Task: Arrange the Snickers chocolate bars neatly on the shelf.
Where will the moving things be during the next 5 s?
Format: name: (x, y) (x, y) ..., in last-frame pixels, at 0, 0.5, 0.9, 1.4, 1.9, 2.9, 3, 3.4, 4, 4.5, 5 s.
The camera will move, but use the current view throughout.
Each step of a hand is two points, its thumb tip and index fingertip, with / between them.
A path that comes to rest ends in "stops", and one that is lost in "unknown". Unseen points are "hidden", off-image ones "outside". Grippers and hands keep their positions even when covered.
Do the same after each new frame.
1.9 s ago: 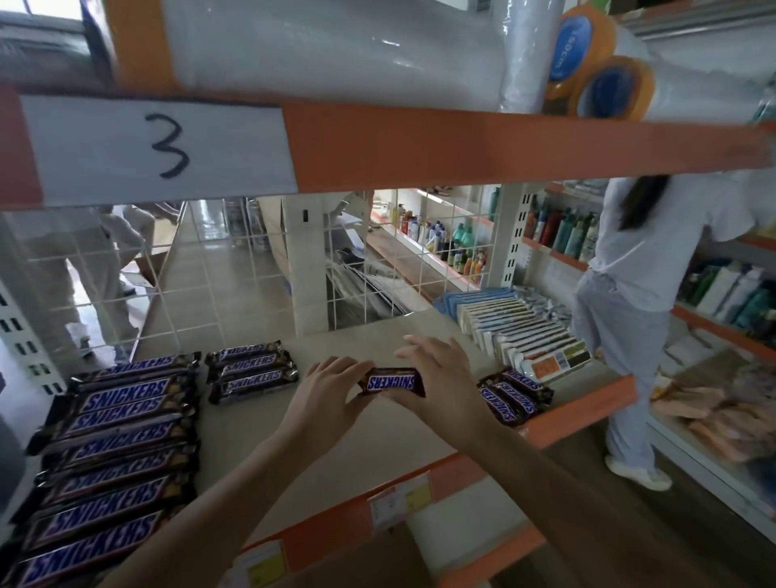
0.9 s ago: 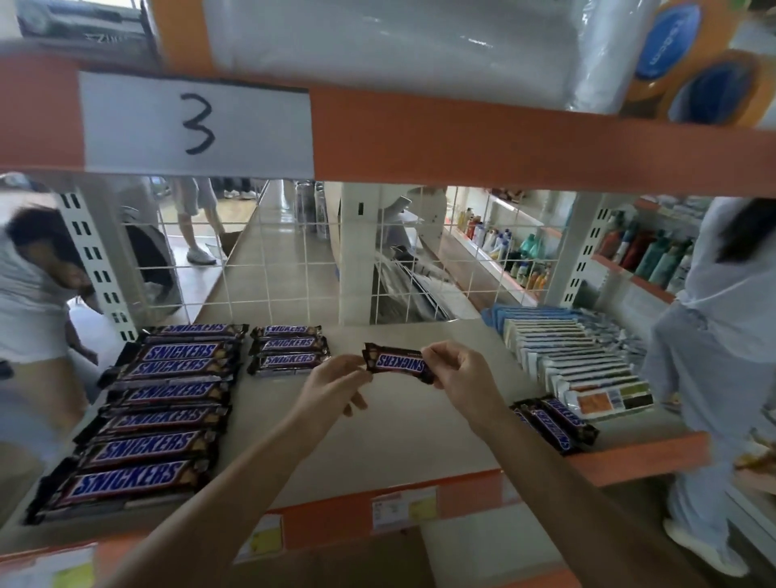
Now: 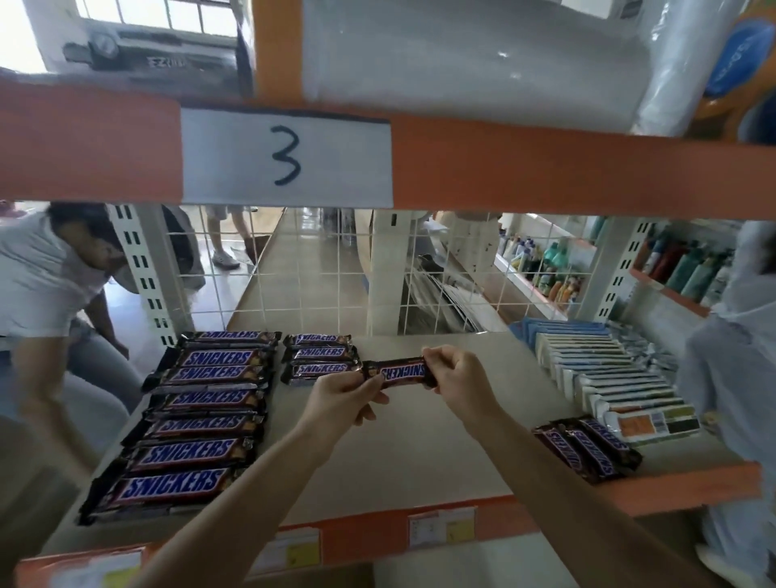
small Snickers bar: (400, 372) (396, 368) (403, 342) (392, 344) stops
small Snickers bar: (563, 452) (563, 452) (563, 452) (563, 452) (563, 452) (563, 452) (563, 452) (563, 452) (570, 448) (551, 445) (444, 391)
left hand: (382, 377)/(386, 385) (373, 370)/(376, 382) (378, 339)/(373, 361) (371, 337)/(363, 347) (358, 337)/(355, 341) (408, 340)/(398, 330) (416, 351)/(407, 336) (448, 394)/(435, 376) (464, 416)/(443, 397) (448, 402)/(427, 378) (426, 410)/(413, 350)
right hand: (423, 348)/(418, 362) (419, 356)/(415, 358) (422, 335)/(419, 336) (408, 335)/(405, 343) (404, 334)/(401, 337) (423, 346)/(428, 336) (428, 355)/(436, 346) (458, 391)/(469, 379) (532, 437)/(561, 425) (536, 440)/(545, 426) (441, 407)/(444, 384)

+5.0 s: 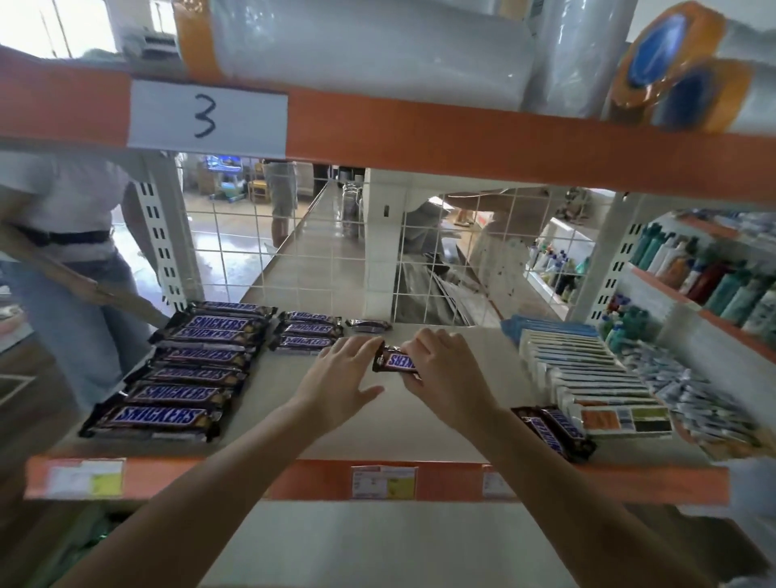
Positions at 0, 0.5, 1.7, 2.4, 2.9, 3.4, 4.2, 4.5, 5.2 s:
small Snickers bar: (399, 360) (375, 349) (378, 335) (375, 339) stops
small Snickers bar: (542, 433) (542, 433) (542, 433) (542, 433) (542, 433) (542, 433) (542, 433) (542, 433) (529, 424)
left hand: (388, 381)/(383, 326) (354, 371)/(357, 343) (362, 335)/(359, 359) (349, 338)/(349, 356) (346, 332)/(346, 335) (346, 328)/(345, 330) (395, 349)/(385, 333) (417, 364)/(403, 347) (469, 400)/(452, 379)
right hand: (405, 381)/(408, 359) (371, 357)/(388, 326) (395, 319)/(388, 331) (395, 335)/(389, 336) (392, 334)/(395, 329) (388, 329)/(393, 327) (408, 351)/(421, 335) (427, 366)/(442, 349) (505, 404)/(526, 393)

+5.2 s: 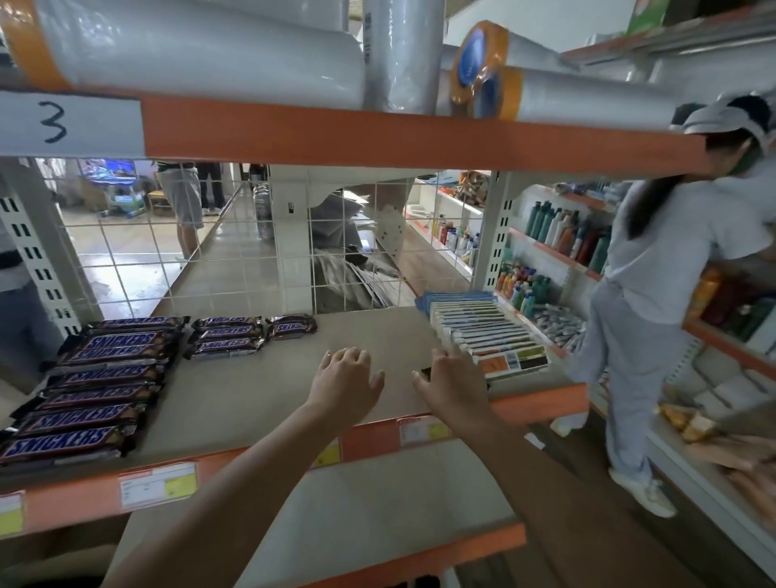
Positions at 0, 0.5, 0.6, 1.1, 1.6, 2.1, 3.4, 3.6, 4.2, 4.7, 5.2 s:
small Snickers bar: (439, 381) (430, 377) (414, 370) (321, 360) (293, 359) (294, 352) (292, 340) (293, 344) (291, 342) (289, 338) (279, 341)
left hand: (382, 367)/(368, 353) (367, 376)/(350, 367) (362, 376)/(346, 360) (313, 376)/(304, 328) (280, 383)/(283, 352) (274, 371)/(275, 345) (269, 346)/(270, 355) (267, 352)/(268, 358) (267, 336)/(263, 342) (266, 328)/(262, 328) (328, 334)/(325, 318)
right hand: (414, 366)/(433, 354) (441, 379)/(441, 371) (426, 372)/(424, 362) (329, 379)/(325, 351) (293, 373)/(290, 342) (304, 329)/(303, 342) (311, 327)/(307, 334) (310, 332)/(307, 340) (307, 330)/(313, 338) (310, 322)/(317, 335) (337, 340)/(346, 317)

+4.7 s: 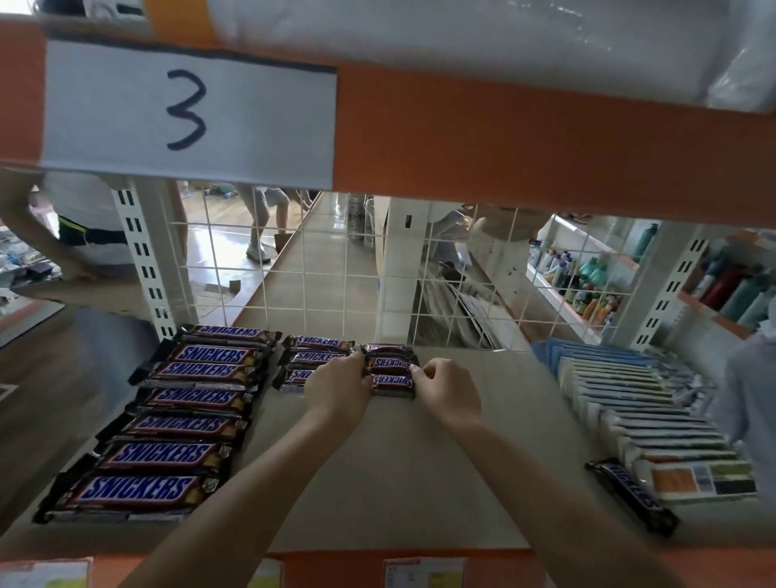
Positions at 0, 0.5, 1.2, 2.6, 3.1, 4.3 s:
small Snickers bar: (633, 495) (633, 495) (609, 477) (506, 440) (445, 416) (394, 395)
left hand: (366, 366)/(359, 363) (442, 392)/(437, 366) (585, 470)/(567, 441) (491, 467)/(491, 417) (430, 438)/(428, 406) (380, 396)/(378, 415)
right hand: (414, 363)/(420, 379) (450, 397)/(460, 366) (604, 476)/(622, 441) (526, 456)/(528, 430) (520, 394)/(498, 409) (415, 375)/(410, 389)

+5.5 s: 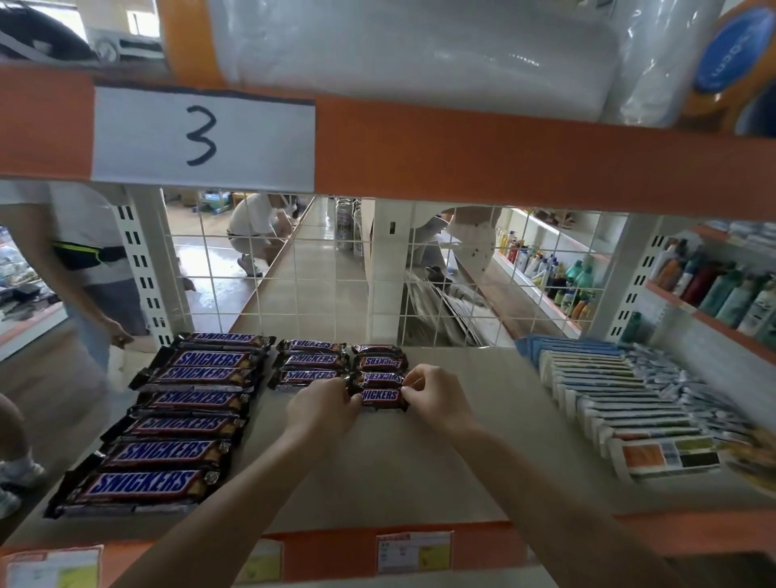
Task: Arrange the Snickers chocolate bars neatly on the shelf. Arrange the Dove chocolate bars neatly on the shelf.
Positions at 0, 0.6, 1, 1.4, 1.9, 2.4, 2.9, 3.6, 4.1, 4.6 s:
white Dove chocolate bar: (668, 455) (668, 455) (668, 455) (668, 455) (668, 455) (668, 455) (652, 452) (657, 454) (656, 422) (604, 420)
left hand: (358, 385)/(343, 398) (425, 383)/(413, 363) (513, 407)/(500, 385) (576, 439)/(561, 414) (639, 464)/(611, 436) (629, 450)/(598, 422) (605, 428)/(573, 403) (591, 429)/(561, 402) (583, 416)/(553, 398) (580, 419)/(583, 422)
right hand: (405, 384)/(405, 385) (443, 393)/(458, 361) (524, 408)/(541, 375) (591, 436)/(601, 400) (698, 464)/(692, 438) (687, 467)/(682, 431) (667, 463)/(661, 414) (672, 455)/(666, 422) (667, 435)/(668, 432) (615, 441)/(610, 430)

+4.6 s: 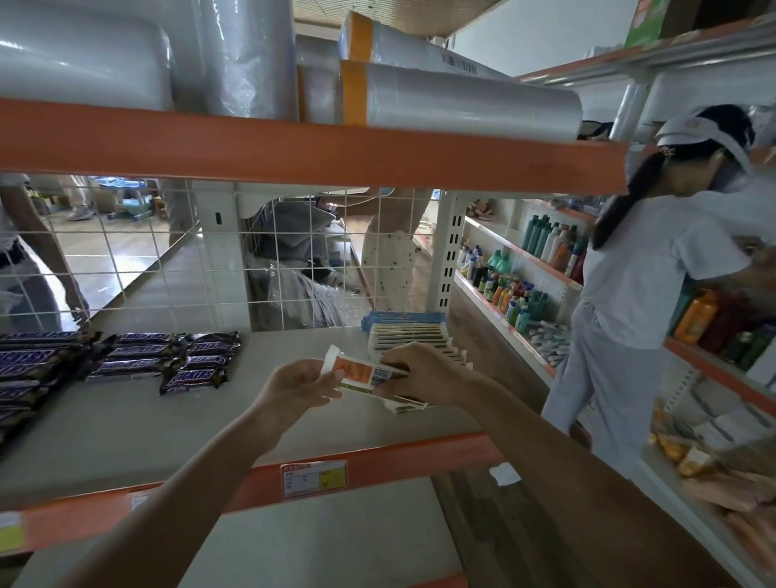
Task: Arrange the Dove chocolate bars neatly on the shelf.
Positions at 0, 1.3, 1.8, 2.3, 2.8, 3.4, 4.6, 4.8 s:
white Dove chocolate bar: (366, 372) (342, 364) (334, 358) (328, 358) (323, 356) (303, 356) (287, 316) (290, 317)
left hand: (342, 373)/(343, 375) (303, 361)/(304, 372) (298, 360)/(305, 362) (298, 365)/(301, 376) (292, 363)/(296, 374) (270, 362)/(278, 371) (256, 320)/(253, 331) (265, 322)/(263, 332)
right hand: (374, 388)/(378, 381) (389, 356)/(390, 361) (378, 348)/(380, 345) (389, 369)/(373, 356) (389, 371)/(375, 353) (342, 344)/(345, 342) (317, 307)/(318, 305) (324, 308)/(320, 307)

